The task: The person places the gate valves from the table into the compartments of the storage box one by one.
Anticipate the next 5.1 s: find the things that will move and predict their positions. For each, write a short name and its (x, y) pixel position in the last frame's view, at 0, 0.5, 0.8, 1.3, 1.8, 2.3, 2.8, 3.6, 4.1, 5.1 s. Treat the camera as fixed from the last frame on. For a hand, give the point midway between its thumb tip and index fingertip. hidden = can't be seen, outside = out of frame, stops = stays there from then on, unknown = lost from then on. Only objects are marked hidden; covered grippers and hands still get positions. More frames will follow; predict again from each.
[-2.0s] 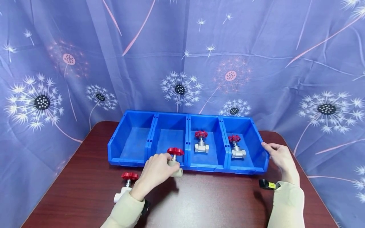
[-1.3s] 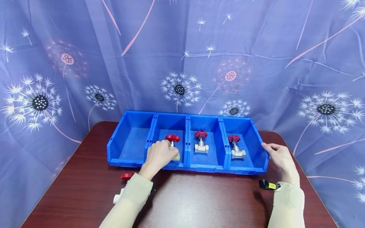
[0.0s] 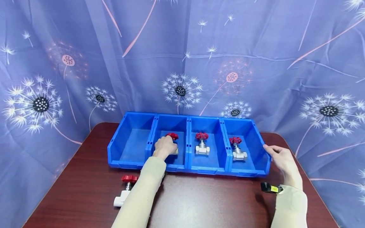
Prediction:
left hand: (175, 147) (175, 146) (176, 146) (176, 148) (176, 145) (177, 143) (175, 136) (153, 155) (136, 179) (132, 192)

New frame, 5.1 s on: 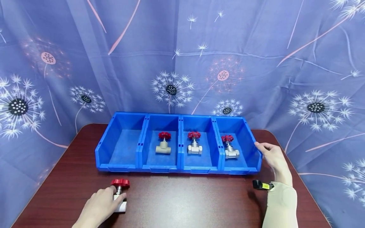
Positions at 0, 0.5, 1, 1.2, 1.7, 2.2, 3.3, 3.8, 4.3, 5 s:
white gate valve with red handwheel: (118, 196) (118, 195) (121, 194) (119, 185) (118, 154) (123, 142) (129, 143) stops
left hand: (122, 197) (123, 197) (125, 195) (123, 185) (122, 155) (125, 144) (131, 141) (131, 141) (131, 142) (131, 138)

